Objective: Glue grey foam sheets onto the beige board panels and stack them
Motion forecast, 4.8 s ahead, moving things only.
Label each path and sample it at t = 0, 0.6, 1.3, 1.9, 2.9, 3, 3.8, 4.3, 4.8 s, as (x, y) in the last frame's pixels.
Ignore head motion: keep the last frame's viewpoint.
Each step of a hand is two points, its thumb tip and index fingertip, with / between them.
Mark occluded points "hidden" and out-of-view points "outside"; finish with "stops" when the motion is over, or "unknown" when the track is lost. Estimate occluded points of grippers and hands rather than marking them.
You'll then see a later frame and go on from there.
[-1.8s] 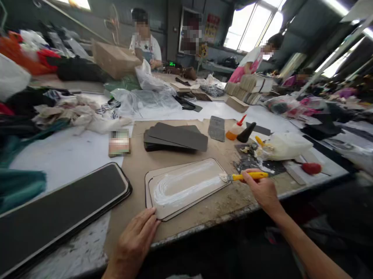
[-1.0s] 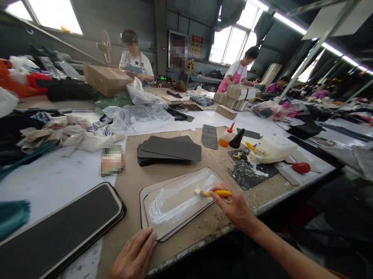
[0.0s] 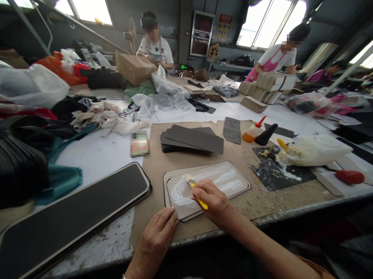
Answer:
yellow-handled glue brush: (197, 195) (214, 207) (257, 176) (264, 184) (197, 209) (202, 218) (268, 197) (247, 156) (226, 149)
left hand: (174, 223)/(179, 215) (174, 225)/(177, 216) (171, 228)/(178, 220) (170, 228)/(179, 220) (175, 226)/(180, 217) (175, 226)/(180, 218) (174, 228)/(178, 219) (179, 219)/(182, 218) (193, 191)/(194, 198)
right hand: (195, 197)/(190, 199) (215, 208)/(211, 207) (257, 172)/(256, 173) (263, 182)/(261, 182) (194, 211)/(190, 212) (200, 222)/(196, 221) (269, 194)/(265, 193) (241, 158)/(240, 161) (227, 149)/(224, 150)

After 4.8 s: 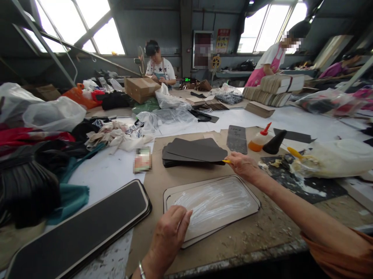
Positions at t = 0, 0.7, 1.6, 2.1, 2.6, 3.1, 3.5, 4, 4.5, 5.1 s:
yellow-handled glue brush: (228, 162) (231, 155) (280, 204) (261, 197) (247, 187) (247, 186) (247, 184) (248, 184) (245, 189) (245, 188)
beige board panel: (212, 207) (212, 207) (212, 207) (212, 207) (212, 207) (212, 207) (213, 207) (211, 209) (204, 214) (206, 212)
grey foam sheet: (198, 150) (198, 144) (209, 180) (220, 218) (212, 210) (212, 210) (214, 206) (211, 208) (204, 214) (207, 211)
left hand: (189, 214)/(191, 222) (211, 152)/(212, 154) (210, 183)/(207, 174) (178, 229)/(176, 240) (175, 223)/(171, 241) (176, 224)/(170, 241) (172, 224)/(169, 229) (174, 219)/(168, 229) (165, 224)/(159, 237) (162, 224)/(158, 237)
right hand: (229, 162)/(227, 163) (232, 153)/(224, 150) (252, 184)/(263, 189) (255, 199)/(254, 201) (242, 190)/(246, 192) (240, 187)/(244, 191) (240, 186)/(244, 191) (241, 188)/(245, 191) (236, 194)/(243, 198) (236, 194)/(244, 197)

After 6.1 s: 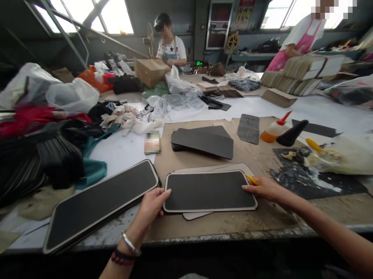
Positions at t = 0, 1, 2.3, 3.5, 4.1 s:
yellow-handled glue brush: (254, 182) (256, 181) (266, 174) (157, 163) (162, 163)
beige board panel: (209, 191) (212, 190) (204, 186) (57, 204) (80, 200)
grey foam sheet: (209, 191) (207, 191) (209, 184) (95, 194) (104, 195)
left hand: (174, 189)/(171, 197) (177, 188)/(173, 200) (164, 191)/(166, 199) (29, 225)/(38, 234) (47, 223)/(46, 235)
right hand: (241, 188)/(250, 192) (244, 186)/(253, 191) (248, 179)/(255, 183) (141, 168)/(146, 166) (147, 170)/(153, 169)

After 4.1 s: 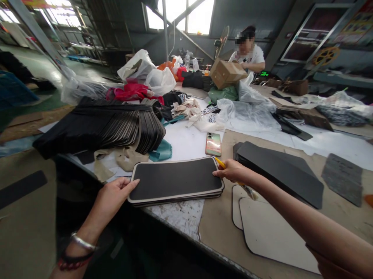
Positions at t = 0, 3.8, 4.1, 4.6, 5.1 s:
yellow-handled glue brush: (233, 174) outside outside outside outside
beige board panel: (176, 180) hidden hidden (236, 205) (236, 205)
grey foam sheet: (176, 179) hidden hidden (236, 205) (236, 205)
right hand: (213, 174)/(221, 176) outside outside outside unknown

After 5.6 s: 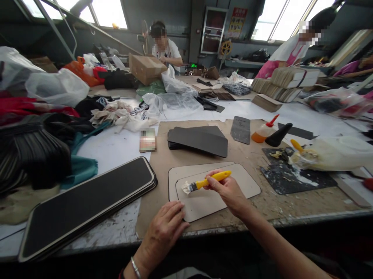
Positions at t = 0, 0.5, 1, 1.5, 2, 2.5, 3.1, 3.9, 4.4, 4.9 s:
yellow-handled glue brush: (207, 182) (243, 172) (258, 177) (215, 214) (278, 191) (263, 183) (215, 191) (239, 209) (276, 186) (233, 177)
right hand: (208, 177)/(208, 177) (242, 168)/(243, 170) (255, 176)/(254, 177) (217, 215)/(214, 212) (276, 188)/(275, 188) (259, 183)/(257, 182) (215, 193)/(210, 192) (240, 206)/(238, 205) (272, 183)/(272, 183) (231, 175)/(231, 175)

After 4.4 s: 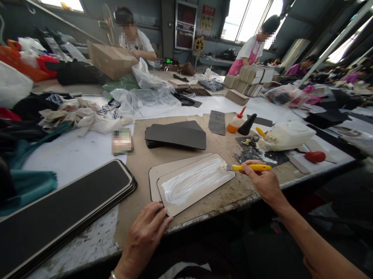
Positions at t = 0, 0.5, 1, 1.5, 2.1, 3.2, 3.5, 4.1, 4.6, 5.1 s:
yellow-handled glue brush: (246, 167) (210, 166) (232, 155) (241, 166) (185, 170) (218, 178) (244, 170) (204, 147) (205, 144) (201, 141)
left hand: (167, 218)/(168, 212) (163, 217)/(165, 211) (164, 217)/(165, 210) (159, 218)/(160, 209) (158, 218)/(160, 210) (158, 218)/(160, 209) (157, 218)/(160, 209) (153, 210)/(155, 198) (169, 176)/(171, 168) (183, 146)/(184, 147)
right hand: (242, 165)/(243, 165) (207, 163)/(208, 164) (230, 152)/(231, 154) (238, 164)/(239, 165) (182, 168)/(184, 170) (217, 176)/(218, 177) (242, 166)/(243, 167) (203, 149)/(202, 147) (202, 145)/(203, 144) (199, 143)/(197, 140)

